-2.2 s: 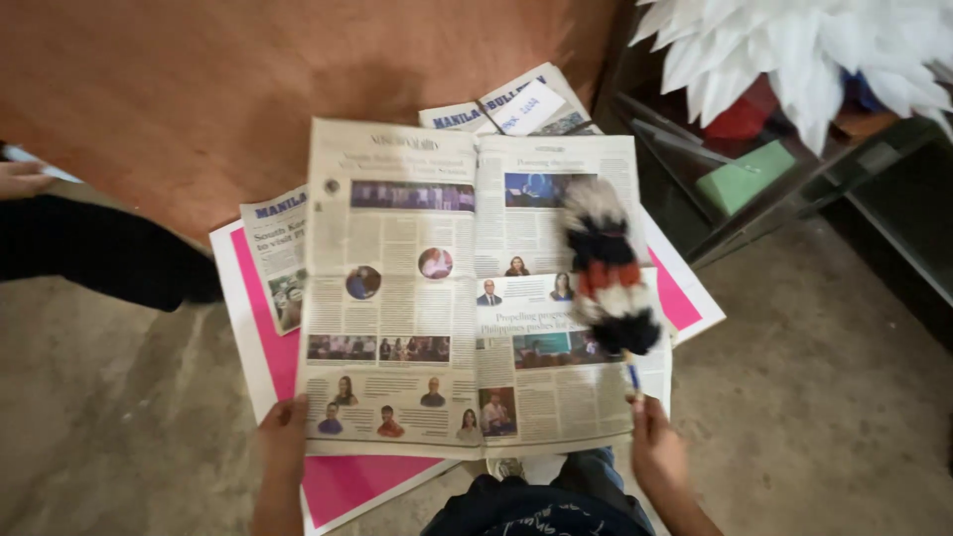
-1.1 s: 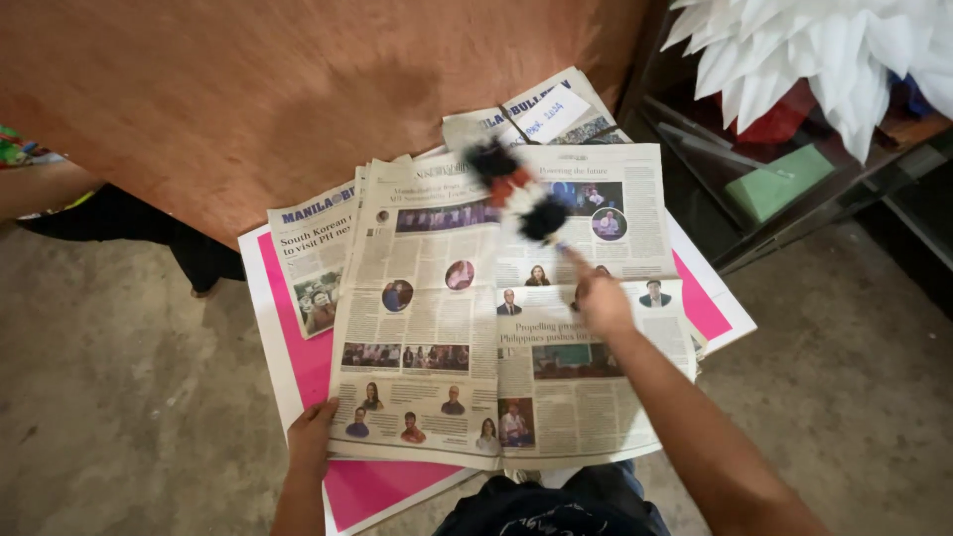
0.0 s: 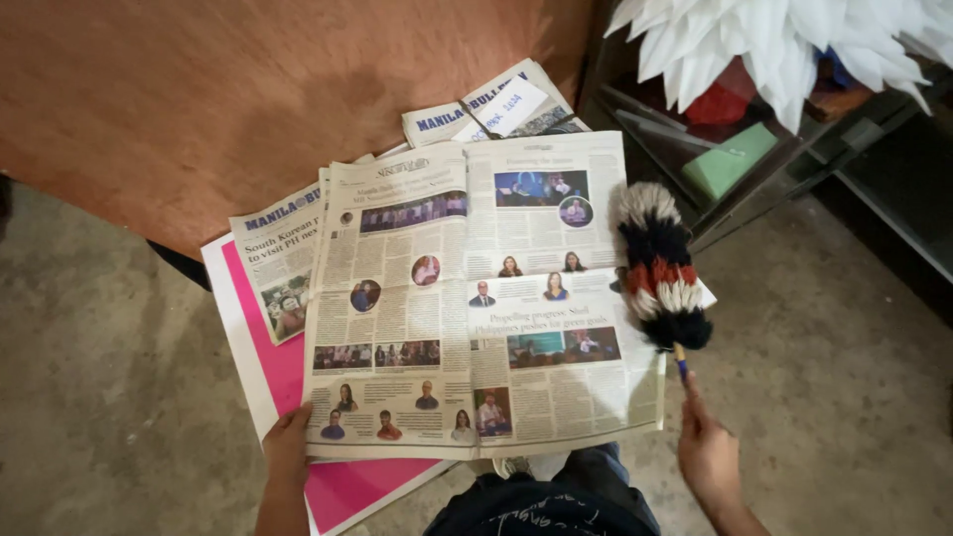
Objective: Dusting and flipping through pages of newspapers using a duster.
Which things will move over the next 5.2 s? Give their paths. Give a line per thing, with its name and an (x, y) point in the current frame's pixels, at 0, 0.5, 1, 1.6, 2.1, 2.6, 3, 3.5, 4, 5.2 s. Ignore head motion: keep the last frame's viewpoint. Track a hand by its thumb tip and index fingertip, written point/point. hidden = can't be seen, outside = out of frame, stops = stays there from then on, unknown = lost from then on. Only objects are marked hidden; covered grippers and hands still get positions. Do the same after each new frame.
striped yarn duster: (660, 278) (677, 336) (702, 327) (743, 313) (753, 270) (716, 257) (716, 257) (398, 422) (377, 267) (562, 278)
left hand: (304, 408)/(306, 411) (304, 407)/(291, 409) (601, 457)/(603, 422) (601, 422)/(612, 409) (612, 408)/(606, 406) (384, 410)/(384, 397) (362, 441)/(369, 444) (367, 435)/(376, 452) (365, 433)/(374, 437) (367, 439)/(375, 448)
right hand: (681, 417)/(681, 382) (710, 498)/(710, 462) unknown

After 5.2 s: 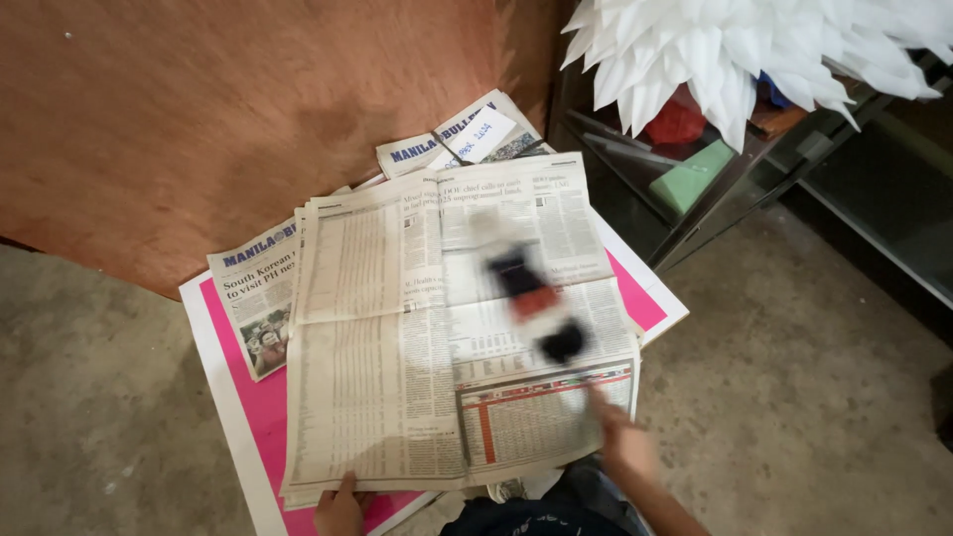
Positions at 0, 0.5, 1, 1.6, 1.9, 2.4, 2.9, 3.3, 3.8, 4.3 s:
striped yarn duster: (535, 304) (550, 375) (613, 415) (708, 348) (716, 339) (737, 316) (723, 315) (561, 303) (434, 303) (387, 316)
left hand: (345, 475)/(354, 484) (449, 451)/(444, 429) (529, 484)/(516, 441) (546, 464)/(543, 464) (558, 472)/(537, 462) (511, 428)/(510, 427) (373, 483)/(380, 482) (376, 484)/(386, 485) (374, 483)/(380, 481) (374, 482)/(380, 478)
right hand: (599, 427)/(595, 392) (648, 502)/(633, 463) outside/(688, 525) (661, 425)/(653, 437) (690, 422)/(665, 433) (662, 424)/(673, 426) (657, 430)/(667, 436) (642, 437)/(643, 436) (540, 373)/(513, 348) (499, 335)/(504, 325)

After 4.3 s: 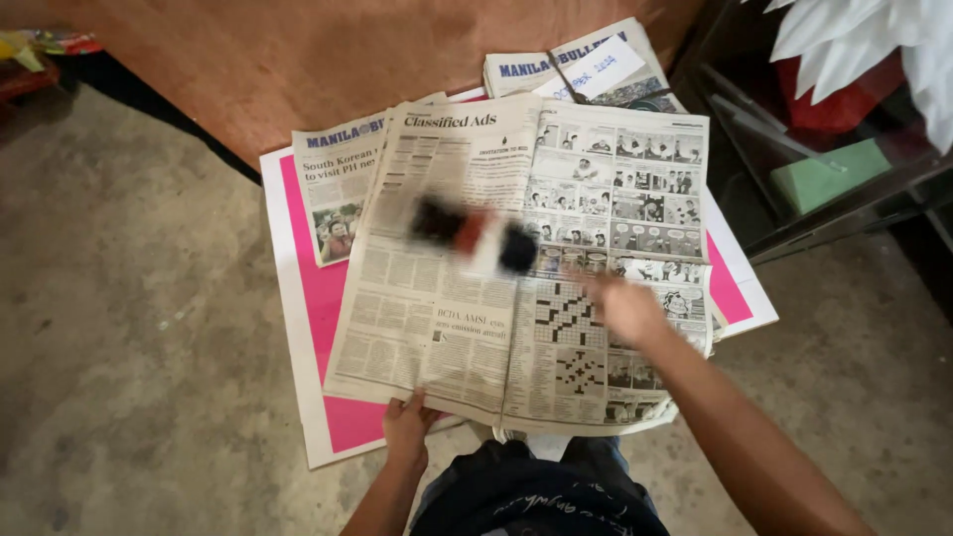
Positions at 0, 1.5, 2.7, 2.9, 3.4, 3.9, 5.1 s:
striped yarn duster: (469, 235) (549, 276) (720, 422) (786, 381) (774, 352) (826, 300) (808, 265)
left hand: (414, 391)/(419, 389) (415, 400)/(420, 402) (555, 435)/(549, 413) (569, 452)/(599, 403) (584, 415)/(582, 415) (586, 423)/(599, 417) (501, 319)/(494, 308)
right hand: (584, 283)/(586, 274) (620, 397)/(612, 363) outside (715, 487)/(708, 488) (717, 440)/(691, 432) (736, 429)/(727, 425) (724, 412)/(722, 422)

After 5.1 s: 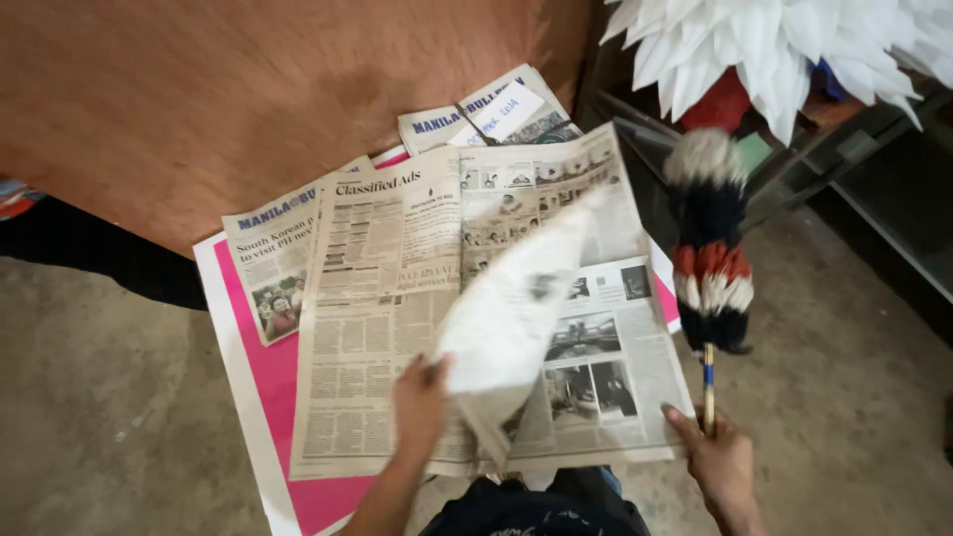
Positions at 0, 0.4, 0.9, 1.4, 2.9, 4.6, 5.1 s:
striped yarn duster: (712, 262) (698, 277) (598, 272) (463, 285) (511, 315) (766, 426) (609, 327)
Manila Bulletin newspaper with inflation headline: (463, 302) (463, 296) (468, 307) (474, 308) (469, 317) (467, 305) (389, 277)
left hand: (447, 366)/(441, 357) (323, 445)/(329, 449) (323, 464)/(333, 461) (325, 467)/(334, 462) (320, 472)/(330, 469) (567, 424)/(561, 428) (351, 453)/(357, 445)
right hand: (673, 415)/(675, 425) (670, 414)/(674, 430) (673, 429)/(669, 414) (560, 381)/(546, 348) (597, 430)/(588, 402) outside (658, 468)/(648, 460)

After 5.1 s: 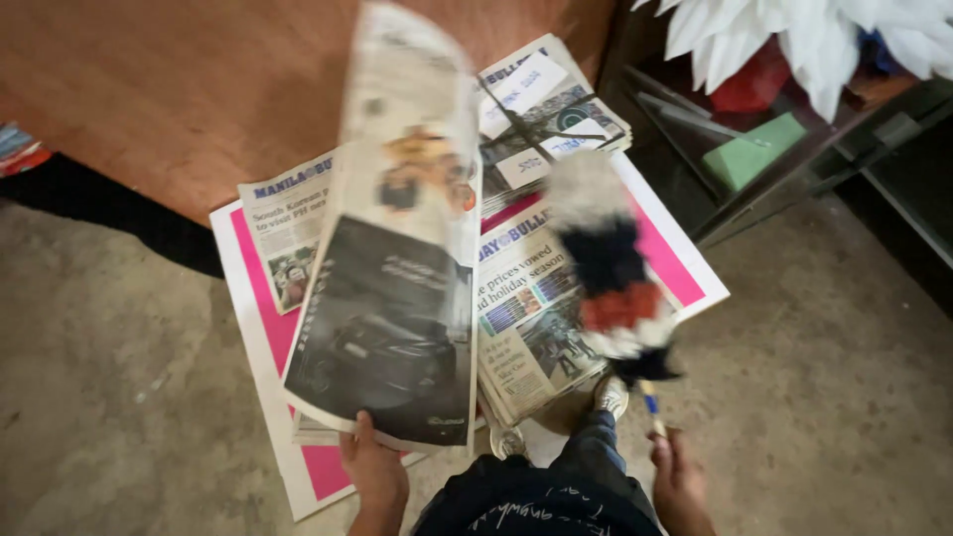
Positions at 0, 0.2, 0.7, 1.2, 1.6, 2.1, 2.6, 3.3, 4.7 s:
striped yarn duster: (621, 305) (470, 337) (443, 240) (413, 244) (407, 253) (537, 183) (589, 250) (678, 163) (567, 224)
Manila Bulletin newspaper with inflation headline: (399, 246) (378, 274) (387, 288) (389, 291) (382, 302) (385, 284) (381, 289) (402, 184) (533, 309)
left hand: (359, 419)/(364, 411) (348, 431)/(355, 429) (356, 436)/(367, 445) (359, 438)/(369, 442) (372, 429)/(311, 436) (475, 288)/(461, 261) (447, 274)/(438, 263) (278, 95)/(286, 76) (455, 372)/(423, 370)
right hand: (663, 446)/(654, 437) (586, 436)/(582, 421) (541, 320)/(556, 326) (526, 301)/(527, 293) (535, 332)/(529, 302) (608, 297)/(610, 300) (650, 384)/(642, 382) (700, 329)/(681, 333) (648, 368)/(645, 356)

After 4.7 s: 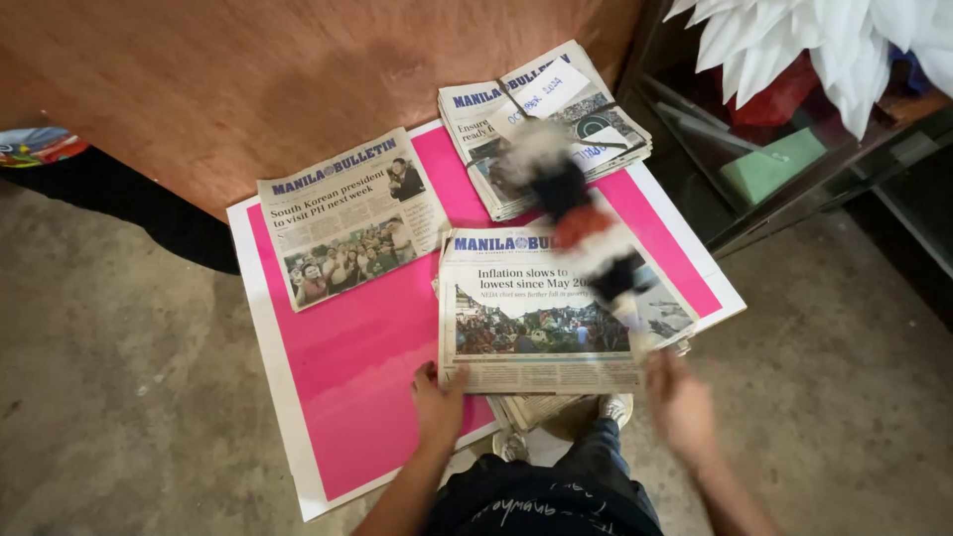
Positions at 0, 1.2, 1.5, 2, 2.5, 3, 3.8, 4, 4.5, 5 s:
striped yarn duster: (581, 226) (794, 250) (519, 349) (761, 276) (679, 283) (682, 283) (675, 282) (662, 280) (666, 272) (605, 292)
Manila Bulletin newspaper with inflation headline: (543, 310) (570, 314) (580, 312) (530, 265) (338, 207) (360, 217) (362, 210) stops
Sunday Bulletin newspaper: (658, 298) (658, 298) (658, 298) (658, 298) (658, 298) (658, 298) (658, 298) (562, 297) stops
left hand: (464, 368)/(431, 366) (492, 334)/(501, 329) (492, 371)/(493, 357) (386, 304)/(389, 299) (292, 274)/(283, 257) (300, 281)/(293, 264) (432, 280)/(417, 275) (487, 294)/(465, 280) (473, 288)/(461, 287) (460, 281)/(458, 276)
right hand: (656, 371)/(653, 360) (790, 430)/(772, 431) (626, 449)/(628, 444) (781, 425)/(769, 433) (735, 418)/(729, 426) (738, 414)/(730, 429) (721, 417)/(715, 428) (713, 415)/(708, 423) (725, 409)/(716, 412) (689, 415)/(682, 417)

